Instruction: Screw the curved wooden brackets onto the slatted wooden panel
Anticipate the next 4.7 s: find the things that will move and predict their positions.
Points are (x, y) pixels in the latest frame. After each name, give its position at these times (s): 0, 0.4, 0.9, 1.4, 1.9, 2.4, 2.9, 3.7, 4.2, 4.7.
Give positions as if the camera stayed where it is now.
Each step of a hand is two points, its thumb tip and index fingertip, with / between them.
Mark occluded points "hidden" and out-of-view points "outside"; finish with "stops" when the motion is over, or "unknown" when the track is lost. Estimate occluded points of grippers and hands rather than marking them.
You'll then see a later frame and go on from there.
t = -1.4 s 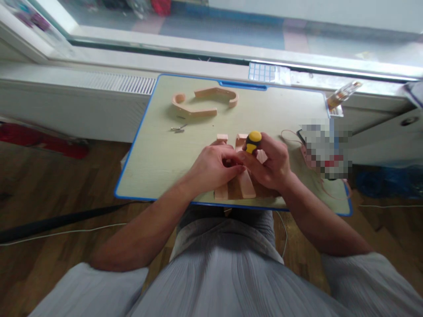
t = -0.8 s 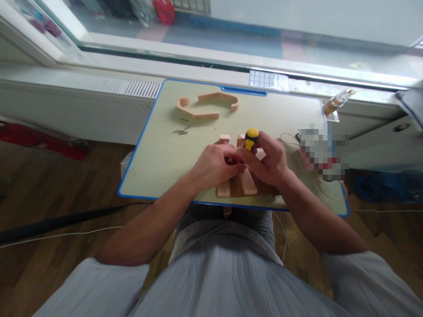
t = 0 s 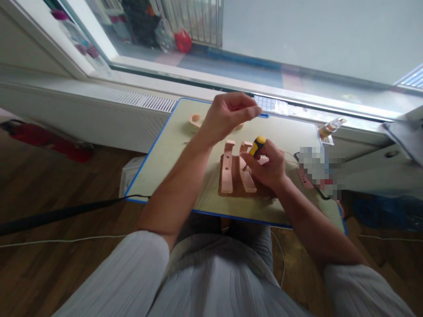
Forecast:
left hand: (259, 115)/(255, 116) (271, 148)/(265, 139) (264, 149)/(255, 142) (261, 150)/(256, 143) (251, 149)/(264, 147) (253, 146)/(254, 140) (251, 145)/(260, 140) (258, 142)/(263, 139) (259, 147)/(260, 140) (264, 145)/(264, 141)
right hand: (242, 155)/(255, 160) (240, 158)/(252, 159) (240, 157)/(254, 158) (249, 160)/(256, 165) (246, 160)/(245, 158) (242, 163)/(248, 160) (244, 162)/(245, 156) (247, 161)/(246, 152) (243, 163)/(251, 156) (244, 162)/(249, 154)

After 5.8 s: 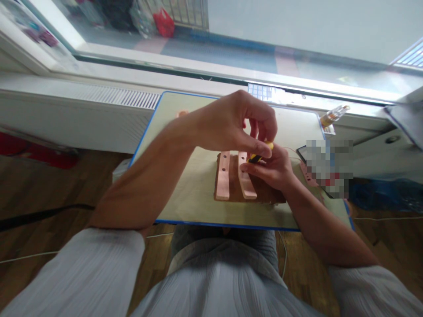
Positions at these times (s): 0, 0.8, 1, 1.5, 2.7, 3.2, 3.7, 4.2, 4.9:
left hand: (273, 154)/(267, 148) (260, 152)/(270, 146) (267, 152)/(267, 144) (265, 145)/(263, 142) (270, 151)/(268, 147) (261, 148)/(269, 144) (264, 152)/(270, 146) (264, 147)/(263, 143) (260, 145)/(268, 144)

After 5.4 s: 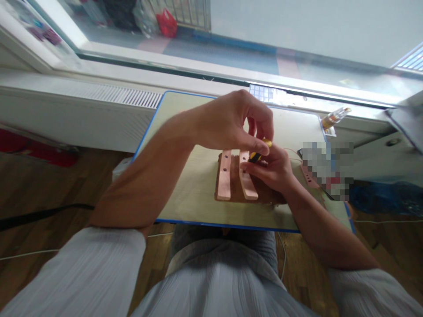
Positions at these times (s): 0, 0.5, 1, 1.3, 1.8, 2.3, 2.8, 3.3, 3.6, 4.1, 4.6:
left hand: (267, 150)/(265, 146) (263, 144)/(269, 146) (256, 151)/(271, 151) (263, 151)/(269, 147) (265, 149)/(257, 145) (264, 147)/(264, 146) (259, 153)/(267, 153) (261, 152)/(257, 146) stops
right hand: (240, 167)/(248, 158) (247, 163)/(244, 161) (243, 166)/(250, 165) (241, 166)/(252, 164) (239, 168)/(250, 162) (246, 165)/(244, 163) (243, 167)/(250, 168) (240, 169)/(254, 166) (244, 168)/(251, 167) (245, 168)/(251, 167) (240, 170)/(253, 164)

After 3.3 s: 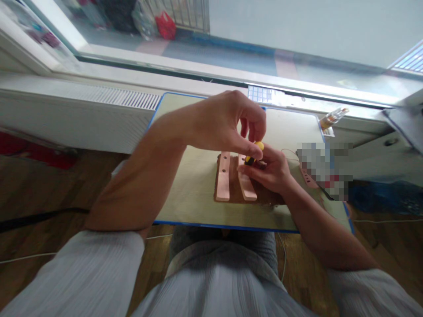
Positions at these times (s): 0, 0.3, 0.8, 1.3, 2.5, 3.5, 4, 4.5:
left hand: (259, 152)/(255, 147) (258, 150)/(256, 148) (257, 151)/(264, 151) (261, 151)/(257, 148) (262, 150)/(261, 149) (260, 152)/(260, 148) (257, 148)/(258, 148) (253, 148)/(266, 149)

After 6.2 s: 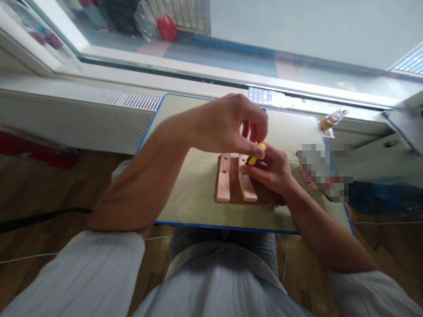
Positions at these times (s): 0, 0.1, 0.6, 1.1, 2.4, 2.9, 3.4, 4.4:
left hand: (261, 151)/(256, 148) (259, 151)/(257, 149) (255, 150)/(264, 154) (258, 153)/(260, 150) (262, 151)/(256, 148) (259, 148)/(259, 151) (261, 155)/(260, 152) (260, 154)/(263, 152)

